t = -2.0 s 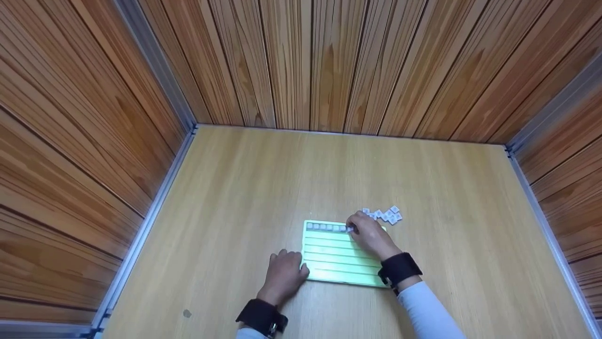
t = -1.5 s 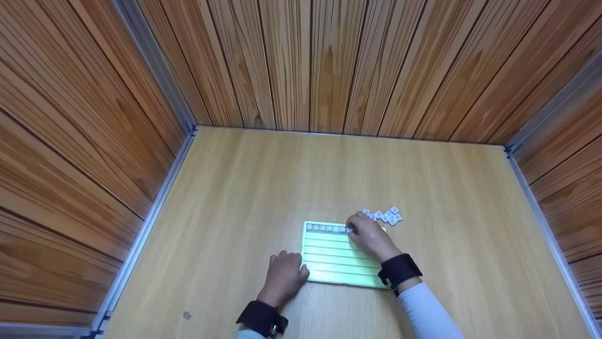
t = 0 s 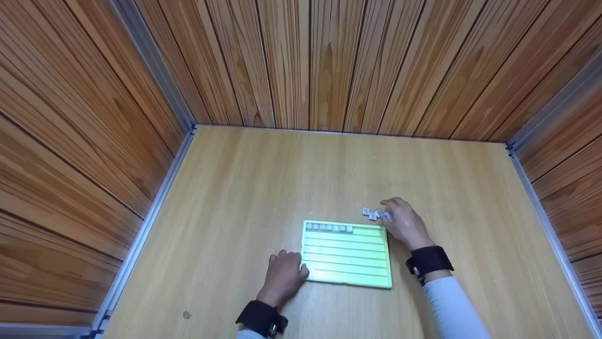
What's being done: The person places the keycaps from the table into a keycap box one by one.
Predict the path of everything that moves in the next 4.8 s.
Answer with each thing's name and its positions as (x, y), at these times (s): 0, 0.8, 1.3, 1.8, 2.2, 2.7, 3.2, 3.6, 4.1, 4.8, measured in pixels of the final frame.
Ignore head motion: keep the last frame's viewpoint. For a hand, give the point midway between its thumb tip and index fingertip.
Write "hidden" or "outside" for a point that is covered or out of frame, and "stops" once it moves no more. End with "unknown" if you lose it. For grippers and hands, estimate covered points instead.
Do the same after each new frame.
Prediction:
small white keycap: (366, 211) (366, 211) (364, 212) (364, 213) (363, 213) (362, 211) (358, 214) (359, 219) (360, 223) (356, 229)
right hand: (385, 212) (366, 211) (363, 214) (365, 215) (363, 214) (362, 212) (360, 217) (362, 222) (362, 226) (359, 231)

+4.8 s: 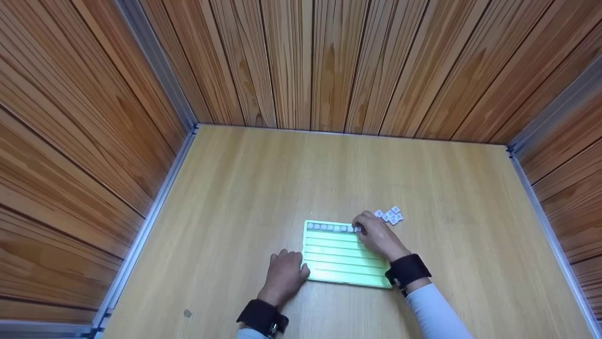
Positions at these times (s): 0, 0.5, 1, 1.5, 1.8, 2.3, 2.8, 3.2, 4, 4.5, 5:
right hand: (360, 232) (361, 232) (363, 228) (373, 222) (373, 218) (373, 218) (373, 219) (374, 218) (375, 216) (374, 219) (372, 221)

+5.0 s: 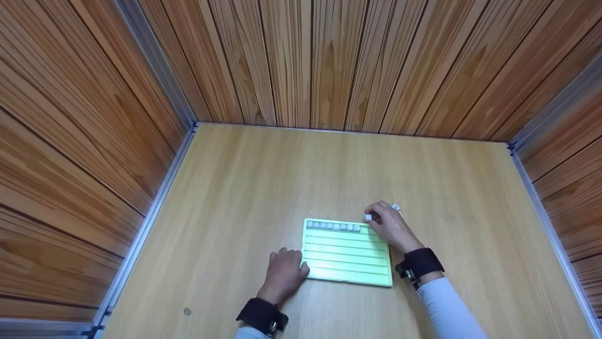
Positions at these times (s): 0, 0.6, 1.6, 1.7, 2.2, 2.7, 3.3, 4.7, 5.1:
small white keycap: (368, 217) (366, 222) (363, 228) stops
right hand: (372, 219) (369, 223) (367, 230) (366, 230) (370, 224) (395, 211) (397, 209) (398, 210) (395, 205)

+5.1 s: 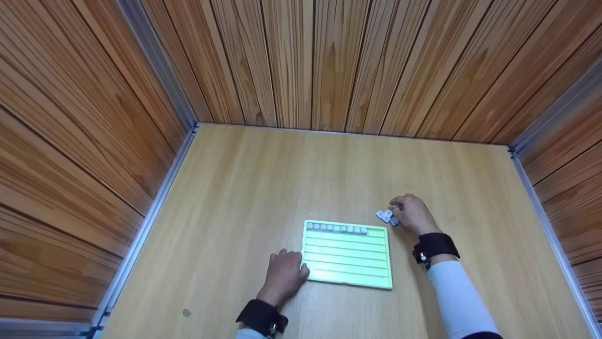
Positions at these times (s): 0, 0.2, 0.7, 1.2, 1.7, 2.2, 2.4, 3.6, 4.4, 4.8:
small white keycap: (396, 208) (398, 206) (396, 207) (390, 209) (384, 212) (377, 219) (375, 223) (371, 230) stops
right hand: (396, 207) (397, 208) (398, 207) (391, 211) (386, 213) (379, 220) (377, 224) (374, 233) (374, 232) (383, 222)

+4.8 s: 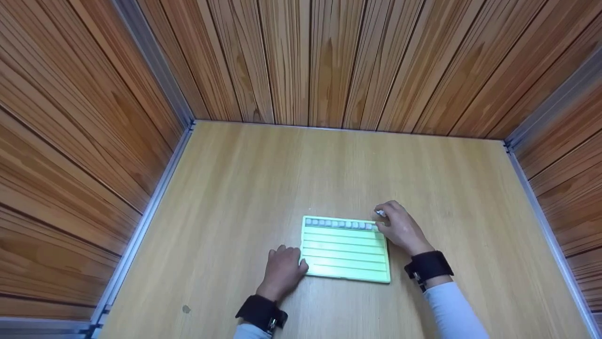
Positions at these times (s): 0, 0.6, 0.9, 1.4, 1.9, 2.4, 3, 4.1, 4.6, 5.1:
small white keycap: (397, 212) (397, 212) (397, 212) (397, 212) (397, 213) (398, 215) (394, 215) (392, 217) (381, 222) (378, 227)
right hand: (380, 217) (392, 213) (399, 212) (400, 212) (398, 214) (401, 217) (397, 217) (389, 219) (384, 223) (381, 229)

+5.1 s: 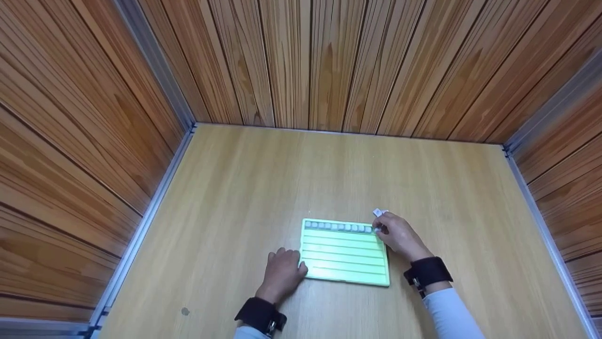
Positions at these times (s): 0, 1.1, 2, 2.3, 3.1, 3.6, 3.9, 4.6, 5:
right hand: (380, 232) (380, 227) (392, 219) (391, 220) (391, 221) (392, 221) (393, 222) (393, 215) (390, 213)

